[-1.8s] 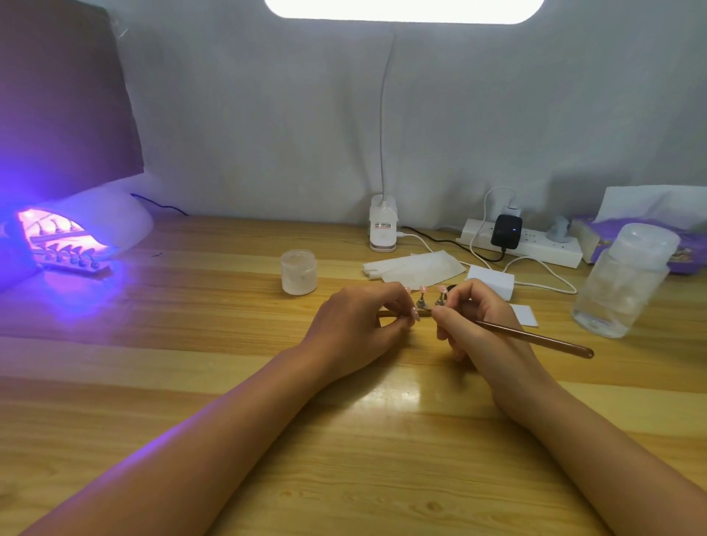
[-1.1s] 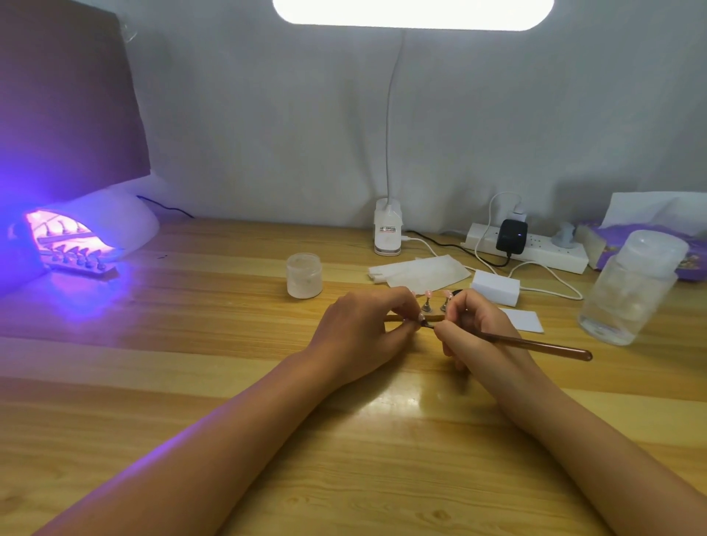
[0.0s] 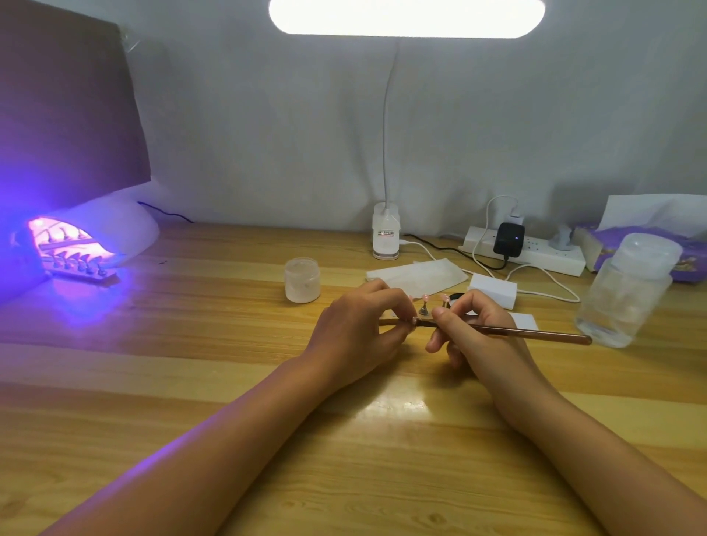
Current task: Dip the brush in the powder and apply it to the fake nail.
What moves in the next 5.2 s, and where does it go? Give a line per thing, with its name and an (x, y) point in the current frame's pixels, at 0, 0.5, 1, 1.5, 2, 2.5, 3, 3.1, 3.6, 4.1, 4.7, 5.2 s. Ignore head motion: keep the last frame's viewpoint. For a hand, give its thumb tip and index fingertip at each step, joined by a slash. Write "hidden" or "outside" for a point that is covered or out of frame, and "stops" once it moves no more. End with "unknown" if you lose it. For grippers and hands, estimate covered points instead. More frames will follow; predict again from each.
copper-handled nail brush: (504, 330) (510, 330) (504, 331) (503, 331) (502, 331) (499, 333) (498, 335) (499, 335) (494, 338) (486, 335) (479, 333) (471, 330)
fake nail on metal peg: (413, 323) (396, 294) (392, 293) (392, 306) stops
fake nail on metal peg: hidden (378, 304) (378, 304) (378, 304) (378, 304) (378, 304) (379, 304) (380, 304) (381, 305) (384, 297) (405, 329) (405, 332)
left hand: (415, 325)/(415, 320) (400, 293)/(399, 290) (395, 292)/(396, 288) (400, 306)/(401, 295) (398, 307)/(395, 298) (396, 309)/(392, 296) (388, 308)/(383, 302) (387, 307)/(382, 301) (387, 306)/(380, 301) (392, 295)/(383, 291) (417, 339)/(407, 329) (407, 323)/(400, 293)
right hand: (433, 304)/(441, 318) (440, 299)/(445, 316) (436, 301)/(439, 317) (434, 303)/(437, 317) (432, 304)/(436, 320) (429, 307)/(433, 321) (427, 311)/(432, 323) (427, 312)/(433, 325) (422, 315)/(433, 321) (431, 306)/(431, 308) (432, 304)/(428, 303) (435, 304)/(423, 300)

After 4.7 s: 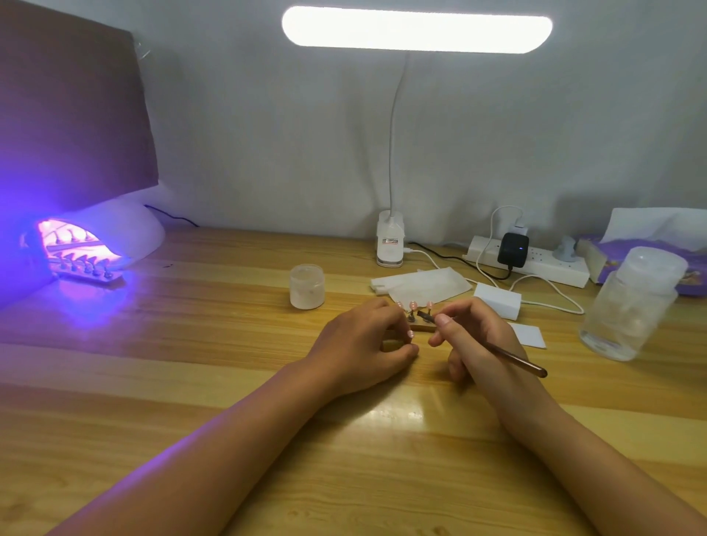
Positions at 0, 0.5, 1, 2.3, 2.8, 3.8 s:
copper-handled nail brush: (484, 344) (477, 341) (466, 337) (432, 342) (452, 337) (501, 343)
small frosted powder jar: (307, 286) (307, 286) (311, 285) (386, 299) (344, 279) (317, 289)
left hand: (422, 348)/(412, 338) (411, 332)/(405, 302) (326, 290)/(287, 261) (388, 319)/(378, 264) (363, 293)/(330, 253) (417, 344)/(414, 338)
right hand: (437, 314)/(433, 313) (440, 314)/(429, 310) (438, 318)/(438, 312) (410, 335)/(404, 320) (421, 320)/(423, 304) (439, 313)/(442, 327)

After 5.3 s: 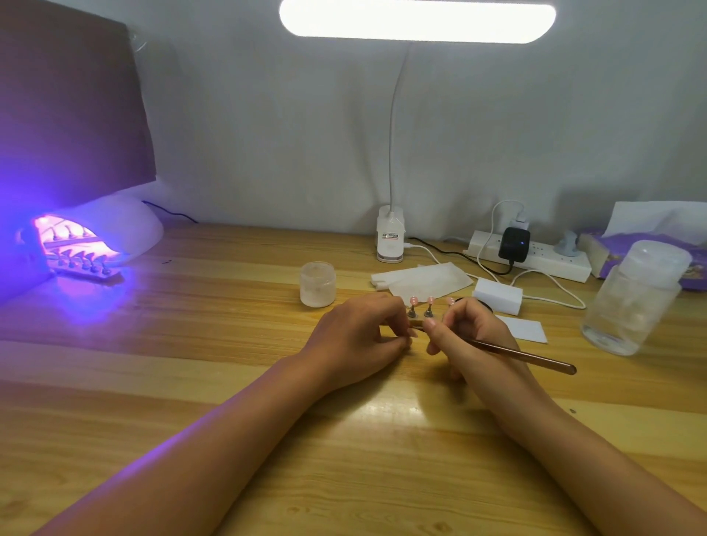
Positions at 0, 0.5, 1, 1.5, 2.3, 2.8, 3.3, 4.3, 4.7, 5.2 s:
copper-handled nail brush: (493, 348) (491, 349) (491, 349) (491, 350) (496, 351) (495, 351) (496, 352) (496, 351) (519, 347) (536, 319)
fake nail on metal peg: (408, 335) (408, 335) (409, 334) (409, 334) (410, 335) (409, 334) (410, 334) (410, 333) (389, 312) (381, 304)
left hand: (408, 340)/(407, 335) (406, 340)/(408, 332) (407, 338)/(406, 332) (408, 337)/(407, 331) (408, 340)/(410, 332) (408, 337)/(409, 330) (408, 337)/(409, 327) (410, 336)/(408, 327) (390, 312)/(386, 309) (385, 302)/(382, 301)
right hand: (424, 319)/(434, 328) (422, 324)/(434, 329) (420, 326)/(432, 330) (419, 326)/(430, 330) (424, 334)/(433, 337) (422, 331)/(431, 336) (423, 330)/(431, 334) (422, 324)/(432, 329) (438, 313)/(445, 324) (503, 280)/(500, 276)

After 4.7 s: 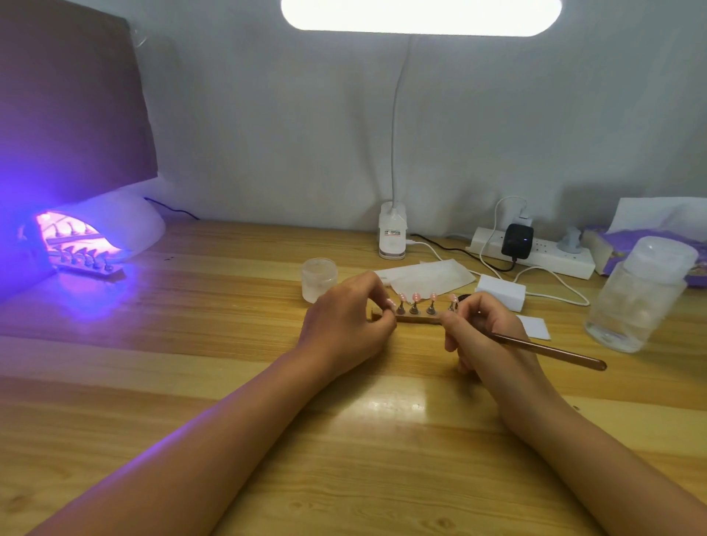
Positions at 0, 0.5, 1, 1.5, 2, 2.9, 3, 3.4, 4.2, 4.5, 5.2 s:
copper-handled nail brush: (523, 344) (539, 315) (502, 321) (497, 325) (500, 323) (464, 341) (462, 342) (467, 340) (472, 348) (477, 347) (472, 331)
small frosted powder jar: (319, 280) (319, 280) (319, 280) (322, 278) (325, 273) (407, 324) (406, 324) (411, 331) (411, 331) (419, 346) (419, 341)
black jar lid: (472, 305) (472, 305) (475, 309) (481, 311) (486, 312) (433, 315) (433, 315) (436, 310) (437, 320) (448, 342) (448, 337)
left hand: (393, 309)/(389, 306) (388, 298)/(384, 298) (382, 301)/(382, 295) (335, 274)/(318, 250) (344, 283)/(310, 260) (422, 346)/(419, 294) (425, 346)/(419, 294) (437, 348)/(421, 299) (431, 351)/(419, 297) (437, 363)/(426, 316) (435, 361)/(424, 309)
right hand: (441, 309)/(448, 321) (506, 276)/(503, 272) (463, 323)/(495, 296) (464, 322)/(498, 294) (470, 317)/(502, 293) (416, 339)/(432, 284) (417, 333)/(427, 284) (424, 323)/(425, 283) (423, 327)/(432, 298) (429, 317)/(448, 332) (434, 313)/(444, 327)

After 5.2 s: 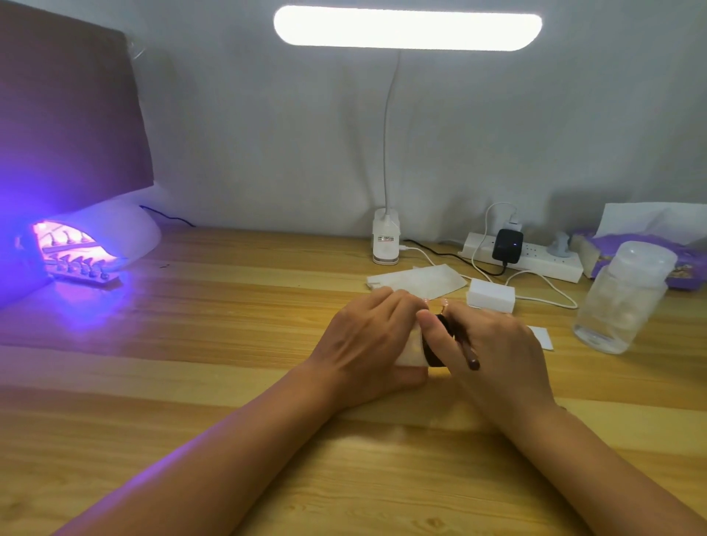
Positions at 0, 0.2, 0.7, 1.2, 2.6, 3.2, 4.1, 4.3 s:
copper-handled nail brush: (461, 335) (466, 347) (465, 345) (459, 333) (489, 302) (446, 309) stops
small frosted powder jar: (411, 345) (405, 333) (409, 342) (409, 333) (378, 288) stops
black jar lid: (437, 340) (425, 323) (436, 338) (433, 326) (378, 272) stops
wooden fake nail holder: (409, 322) (409, 322) (409, 322) (409, 322) (409, 322) (409, 322) (410, 334) (432, 326)
fake nail on metal peg: (393, 311) (393, 311) (393, 311) (393, 311) (393, 311) (393, 311) (400, 327) (426, 321)
fake nail on metal peg: (377, 309) (377, 309) (377, 309) (377, 309) (377, 309) (377, 309) (384, 331) (410, 327)
left hand: (426, 365)/(415, 314) (425, 355)/(409, 303) (423, 361)/(414, 310) (420, 348)/(412, 296) (372, 291)/(359, 274) (353, 291)/(362, 290) (364, 289)/(368, 309) (358, 291)/(359, 308)
right hand: (424, 318)/(435, 331) (422, 320)/(424, 297) (426, 315)/(433, 324) (422, 318)/(428, 327) (482, 303)/(480, 290) (475, 295)/(459, 281) (364, 332)/(457, 278) (388, 338)/(478, 275)

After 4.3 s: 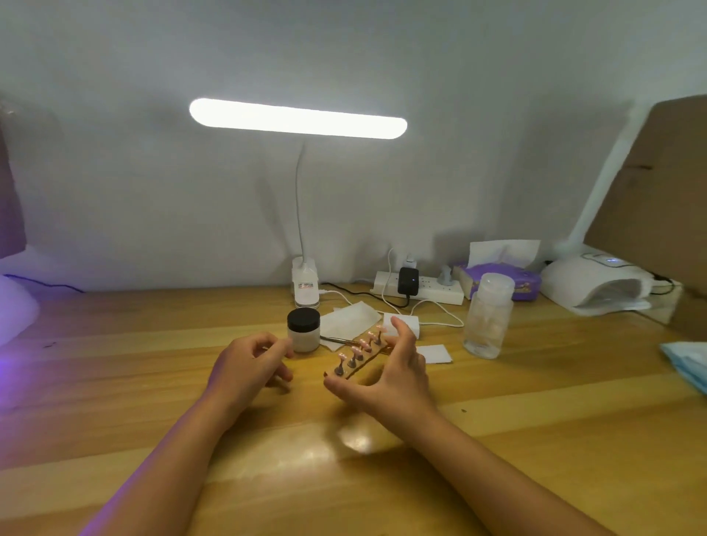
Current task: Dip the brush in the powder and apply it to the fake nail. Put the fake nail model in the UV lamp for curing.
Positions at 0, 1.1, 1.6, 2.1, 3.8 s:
wooden fake nail holder: (358, 361) (609, 324) (621, 319) (624, 304) (610, 302)
right hand: (322, 380)/(390, 312) (588, 333)/(608, 327) (610, 316)/(622, 333) (623, 313)/(635, 321) (585, 268)/(600, 259)

